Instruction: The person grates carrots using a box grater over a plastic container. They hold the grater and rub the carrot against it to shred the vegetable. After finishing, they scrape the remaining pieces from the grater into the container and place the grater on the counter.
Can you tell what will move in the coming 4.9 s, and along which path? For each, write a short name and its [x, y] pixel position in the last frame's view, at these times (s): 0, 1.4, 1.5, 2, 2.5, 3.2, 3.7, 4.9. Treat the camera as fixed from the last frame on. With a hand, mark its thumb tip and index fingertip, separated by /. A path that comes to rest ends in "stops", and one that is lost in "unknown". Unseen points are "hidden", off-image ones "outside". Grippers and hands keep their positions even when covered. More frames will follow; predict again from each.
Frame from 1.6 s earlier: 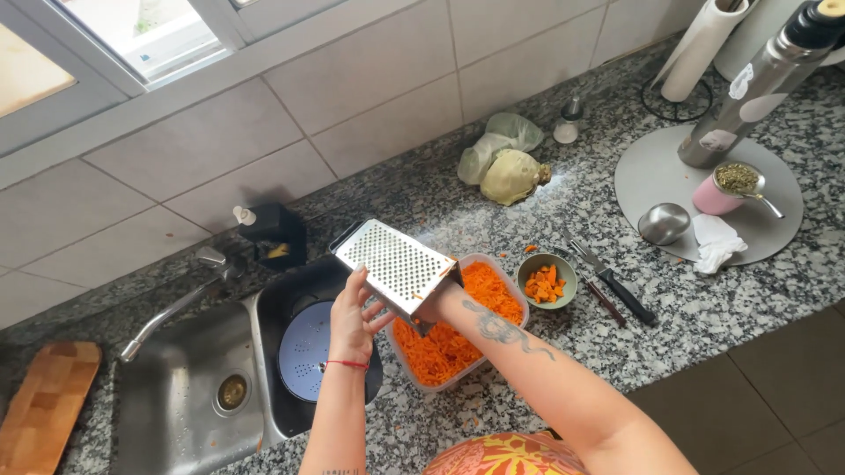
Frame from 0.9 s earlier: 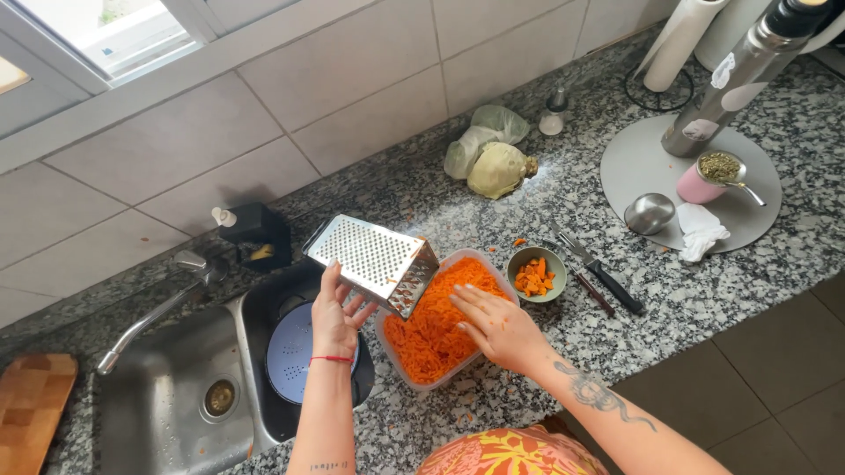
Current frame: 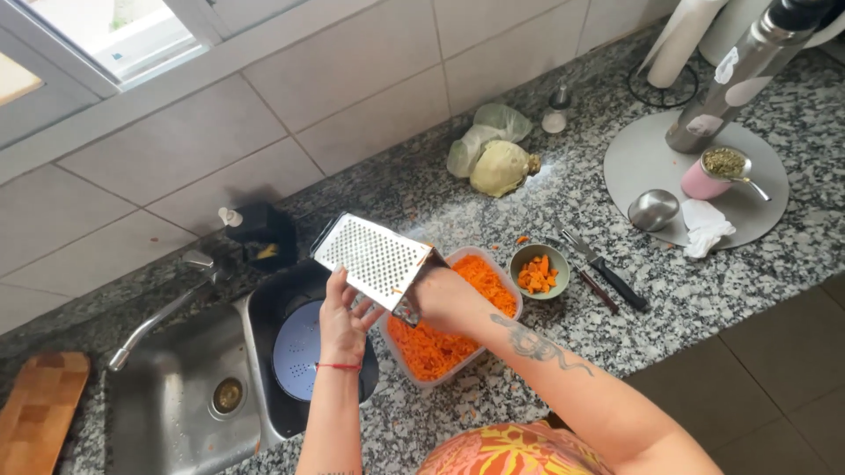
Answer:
metal box grater: [376, 261] [379, 264] [369, 262] [355, 263] [362, 263] [357, 263] [368, 262] [358, 263]
left hand: [342, 266]/[353, 267] [347, 267]/[353, 270] [329, 264]/[346, 272] [309, 261]/[344, 268] [311, 264]/[339, 280] [341, 269]/[317, 269] [332, 257]/[351, 265] [322, 257]/[338, 266]
right hand: [416, 322]/[415, 322] [453, 330]/[438, 324] [483, 322]/[452, 311] [473, 310]/[460, 304] [471, 311]/[459, 305] [395, 274]/[398, 278] [426, 304]/[381, 295] [480, 316]/[444, 317]

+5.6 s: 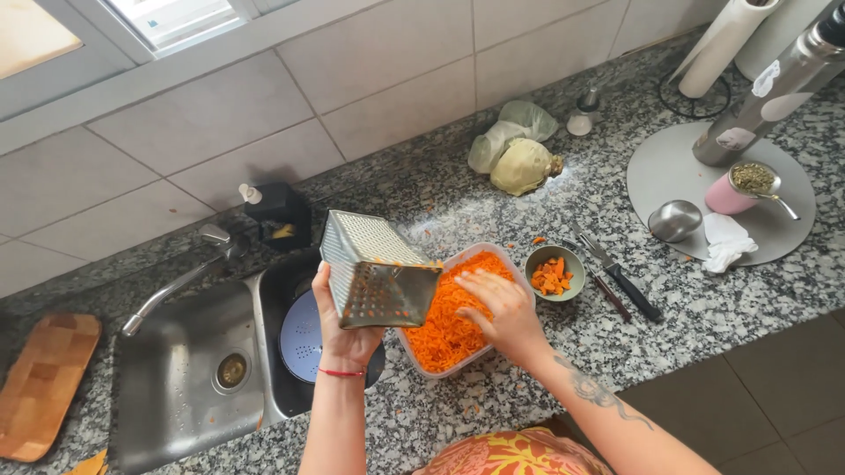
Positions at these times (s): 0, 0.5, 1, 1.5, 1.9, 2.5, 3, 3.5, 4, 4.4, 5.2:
metal box grater: [374, 270] [410, 271] [421, 249] [410, 252] [389, 247] [361, 252] [373, 252] [403, 246] [365, 244] [387, 257] [242, 337]
left hand: [325, 260]/[366, 253] [369, 262]/[400, 262] [392, 255]/[399, 251] [384, 263]/[385, 255] [361, 262]/[366, 253] [329, 273]/[362, 251] [343, 268]/[374, 250] [375, 267]/[392, 248] [360, 264]/[317, 253] [413, 295]/[344, 266] [292, 376]/[210, 373]
right hand: [460, 307]/[455, 278] [450, 276]/[442, 258] [444, 293]/[427, 293] [440, 297]/[407, 296] [457, 313]/[419, 310] [488, 308]/[464, 296] [452, 324]/[430, 308] [407, 288]/[392, 285] [443, 305]/[431, 299] [473, 303]/[457, 269] [440, 334]/[441, 298]

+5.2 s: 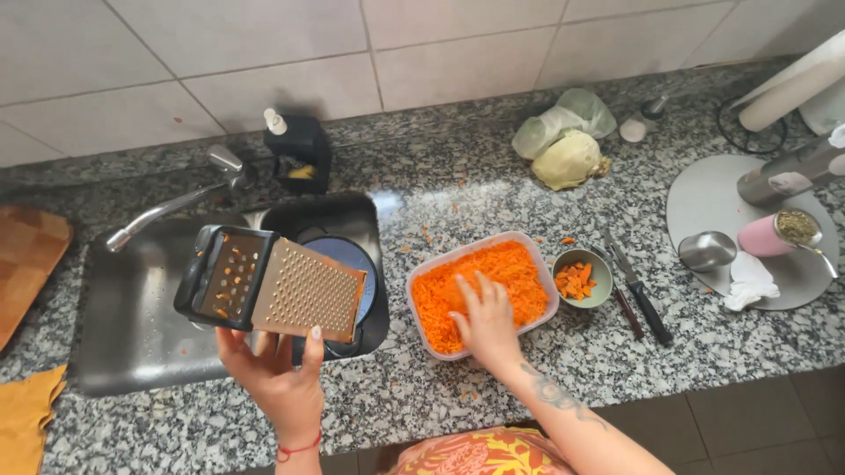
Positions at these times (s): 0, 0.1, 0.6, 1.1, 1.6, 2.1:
metal box grater: [275, 284] [276, 295] [288, 309] [320, 204] [374, 134] [375, 137]
left hand: [315, 334]/[225, 314] [317, 344]/[230, 322] [326, 363]/[236, 334] [343, 251]/[279, 217] [380, 165]/[343, 136] [376, 196]/[350, 178]
right hand: [454, 313]/[461, 277] [445, 319]/[432, 291] [482, 307]/[472, 274] [495, 310]/[491, 284] [492, 305]/[488, 292] [507, 297]/[499, 283]

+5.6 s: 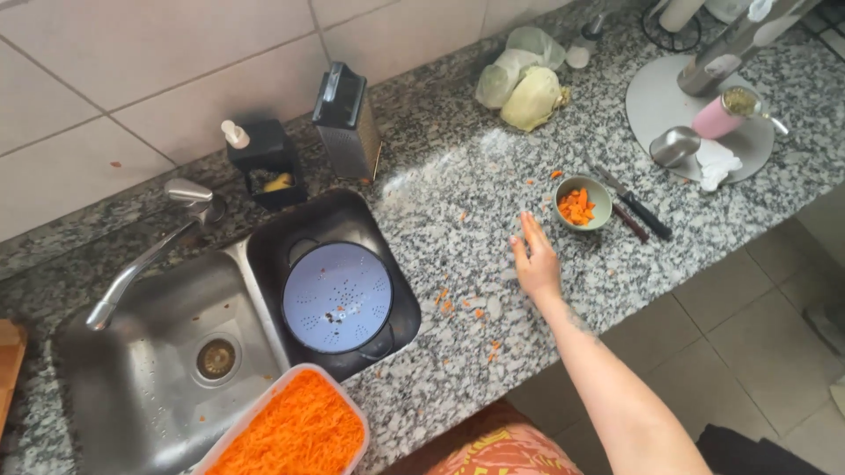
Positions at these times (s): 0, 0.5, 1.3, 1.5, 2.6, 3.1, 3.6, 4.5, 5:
small green bowl of carrot pieces: [582, 203] [606, 192] [616, 190] [616, 190] [616, 190] [616, 190] [617, 186] [649, 374] [603, 383]
right hand: [514, 237]/[522, 214] [531, 176]/[546, 158] [517, 295]/[498, 278] [595, 255]/[583, 240] [571, 366]/[547, 372] [683, 208]/[648, 209] [645, 199]/[650, 191] [667, 409]/[666, 399] [630, 418]/[619, 413]

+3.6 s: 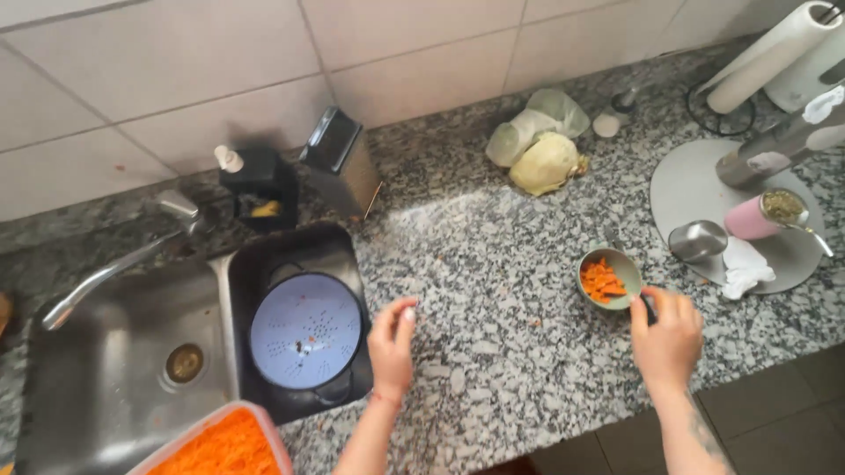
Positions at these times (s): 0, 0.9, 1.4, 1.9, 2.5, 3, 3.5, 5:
small green bowl of carrot pieces: [610, 278] outside outside outside [606, 454] outside outside hidden
left hand: [407, 314]/[413, 303] [569, 325]/[571, 343] outside [507, 302]/[512, 295] [666, 347]/[657, 368] outside [485, 265]/[490, 268] [423, 451]/[432, 443]
right hand: [638, 300]/[646, 292] outside outside outside outside outside outside unknown

